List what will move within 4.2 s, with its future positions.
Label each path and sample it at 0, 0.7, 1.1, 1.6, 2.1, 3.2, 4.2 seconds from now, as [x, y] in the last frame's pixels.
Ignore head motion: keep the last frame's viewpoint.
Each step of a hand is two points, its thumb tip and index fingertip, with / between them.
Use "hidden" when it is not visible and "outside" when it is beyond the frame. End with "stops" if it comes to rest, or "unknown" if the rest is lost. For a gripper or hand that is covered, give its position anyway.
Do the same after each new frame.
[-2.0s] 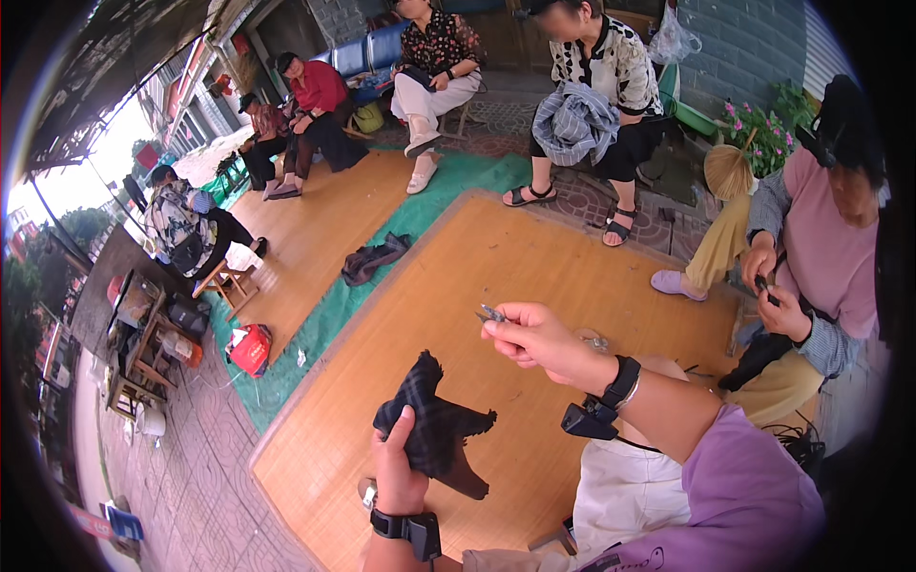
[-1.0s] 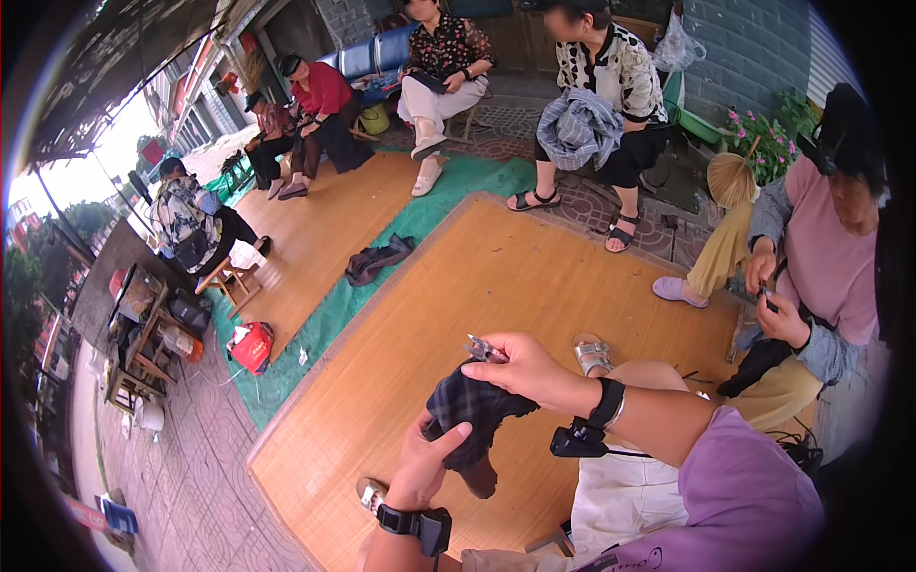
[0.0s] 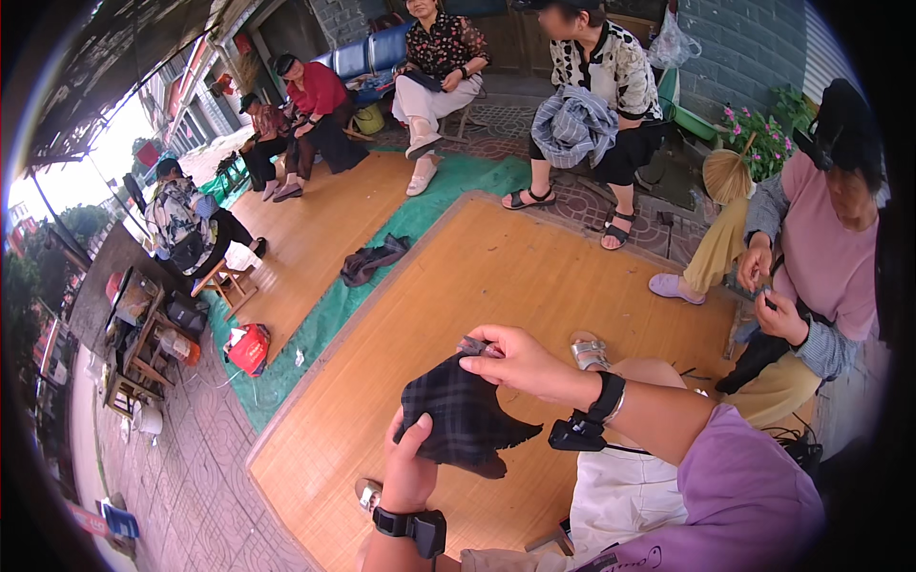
dark plaid fabric piece: [458, 416] [440, 411] [438, 406] [442, 392] [429, 405] stops
small thread snips with pink handle: [479, 347] [468, 388] [465, 381] [478, 332] [465, 385] [467, 384] [464, 376]
left hand: [428, 415]/[433, 391] [413, 411]/[419, 391] [414, 407]/[415, 387] [412, 402]/[411, 379] [412, 410]/[411, 390] [405, 406]/[411, 385] [412, 402]/[420, 384]
right hand: [462, 359]/[466, 360] [459, 395]/[464, 410] [461, 388]/[466, 403] [473, 339]/[473, 358] [458, 391]/[462, 408] [460, 394]/[467, 408] [460, 385]/[468, 402]

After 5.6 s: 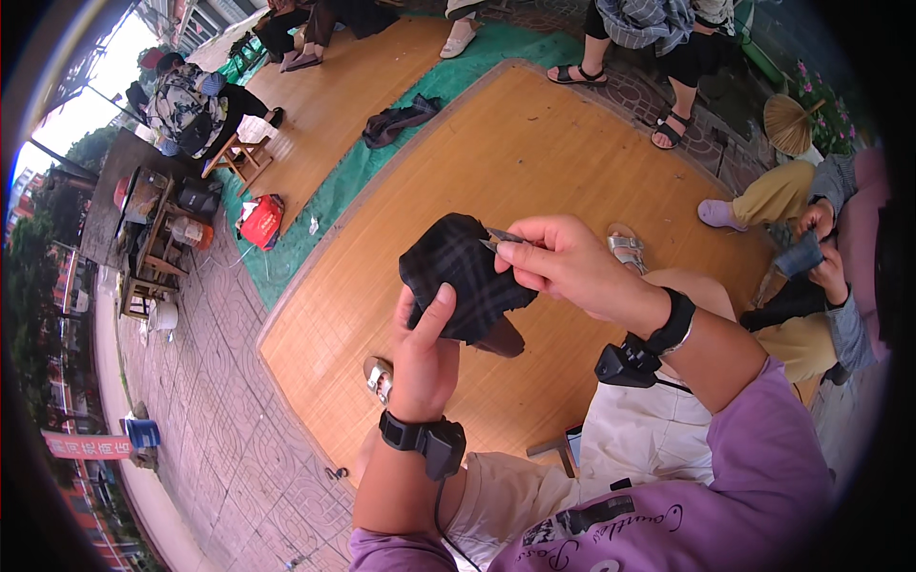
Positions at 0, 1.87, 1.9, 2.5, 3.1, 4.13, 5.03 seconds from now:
small thread snips with pink handle: [510, 240] [508, 252] [508, 251] [507, 256] [511, 259] [518, 240] [507, 257]
right hand: [505, 250]/[507, 276] [500, 266]/[508, 284] [502, 266]/[509, 283] [500, 269]/[510, 287] [505, 273]/[514, 289] [508, 247]/[509, 268] [501, 270]/[510, 287]

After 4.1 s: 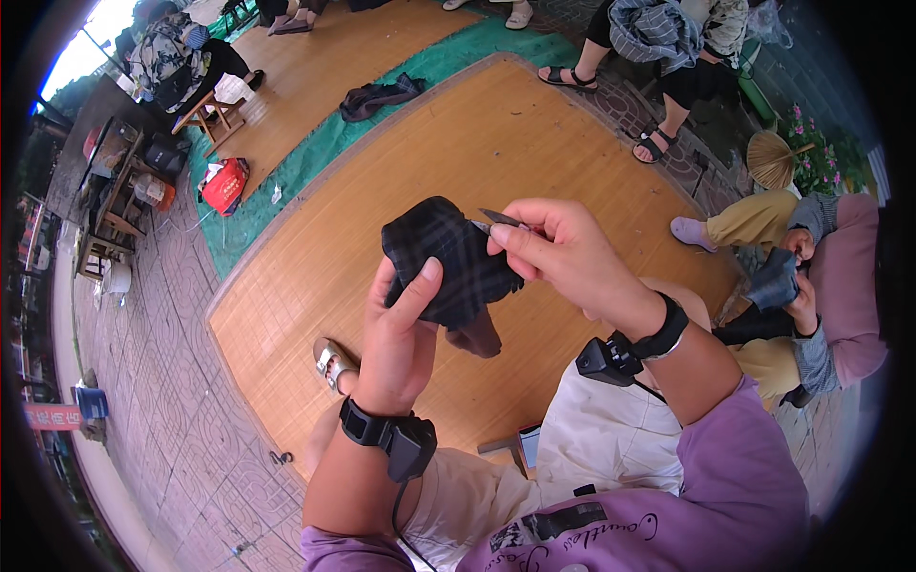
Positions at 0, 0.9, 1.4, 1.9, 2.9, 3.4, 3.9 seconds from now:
small thread snips with pink handle: [508, 225] [494, 242] [497, 238] [503, 230] [513, 221] [489, 249] [491, 246]
right hand: [498, 231]/[494, 253] [486, 254]/[492, 275] [489, 251]/[492, 270] [494, 239]/[493, 265] [501, 229]/[502, 256] [479, 260]/[484, 275] [481, 259]/[486, 271]

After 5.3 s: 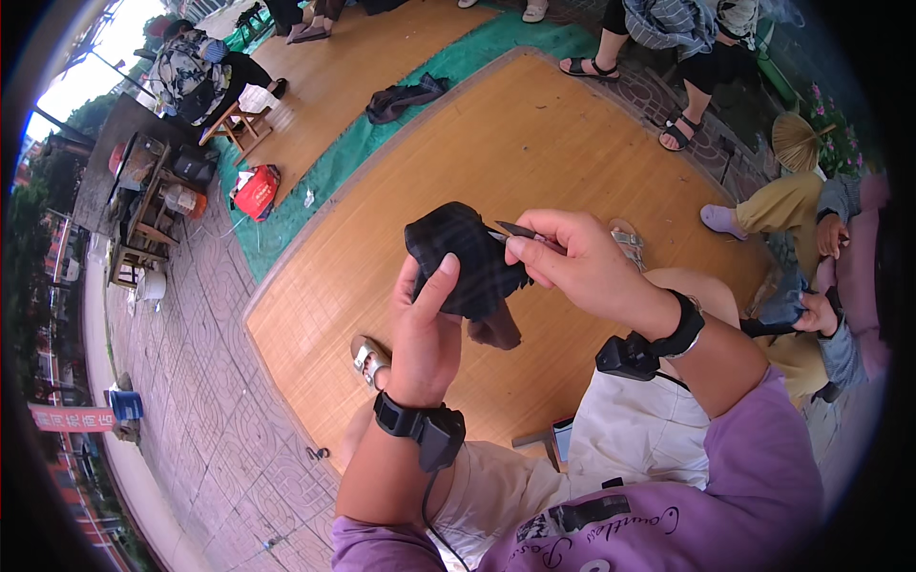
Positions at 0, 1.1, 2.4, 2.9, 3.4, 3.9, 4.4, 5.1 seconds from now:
small thread snips with pink handle: [524, 235] [520, 233] [532, 183] [508, 232] [500, 251] [540, 185] [505, 252] [502, 255]
right hand: [514, 245]/[513, 262] [512, 245]/[513, 261] [526, 189]/[525, 218] [501, 244]/[506, 266] [493, 259]/[499, 269] [525, 198]/[520, 222] [496, 260]/[503, 279] [495, 266]/[495, 278]

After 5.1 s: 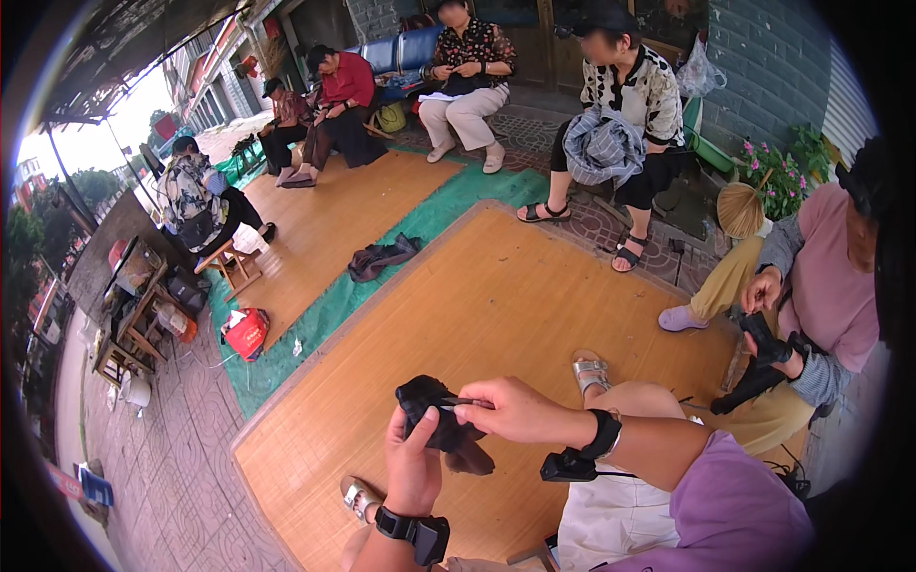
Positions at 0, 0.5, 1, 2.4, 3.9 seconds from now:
small thread snips with pink handle: [467, 402] [467, 398] [468, 397] [467, 398] [484, 360]
right hand: [461, 411]/[463, 420] [461, 408]/[467, 418] [461, 404]/[467, 417] [458, 405]/[461, 422] [473, 365]/[476, 384]

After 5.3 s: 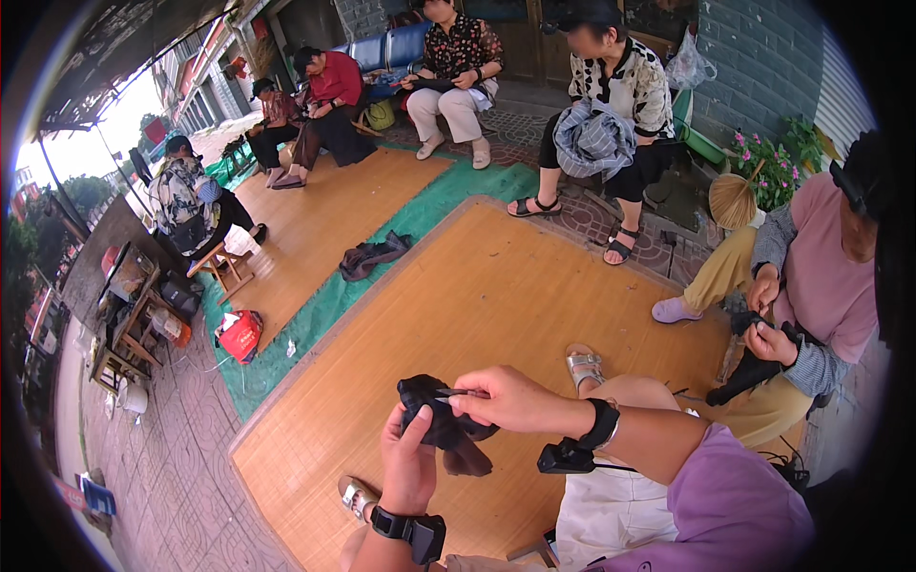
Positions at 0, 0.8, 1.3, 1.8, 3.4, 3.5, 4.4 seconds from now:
dark plaid fabric piece: [445, 419] [403, 405] [458, 435] [444, 420] [460, 418] [461, 430] [446, 436]
small thread snips with pink handle: [461, 393] [659, 269] [481, 356] [468, 370] [482, 372] [463, 389] [410, 406]
left hand: [424, 407]/[428, 395] [367, 414]/[371, 383] [439, 414]/[444, 409] [418, 404]/[422, 399] [433, 404]/[433, 391] [438, 405]/[444, 392] [399, 397]/[413, 398]
right hand: [455, 401]/[461, 413] [679, 272]/[654, 316] [472, 360]/[480, 379] [460, 378]/[471, 397] [472, 361]/[459, 378] [459, 373]/[440, 386] unknown

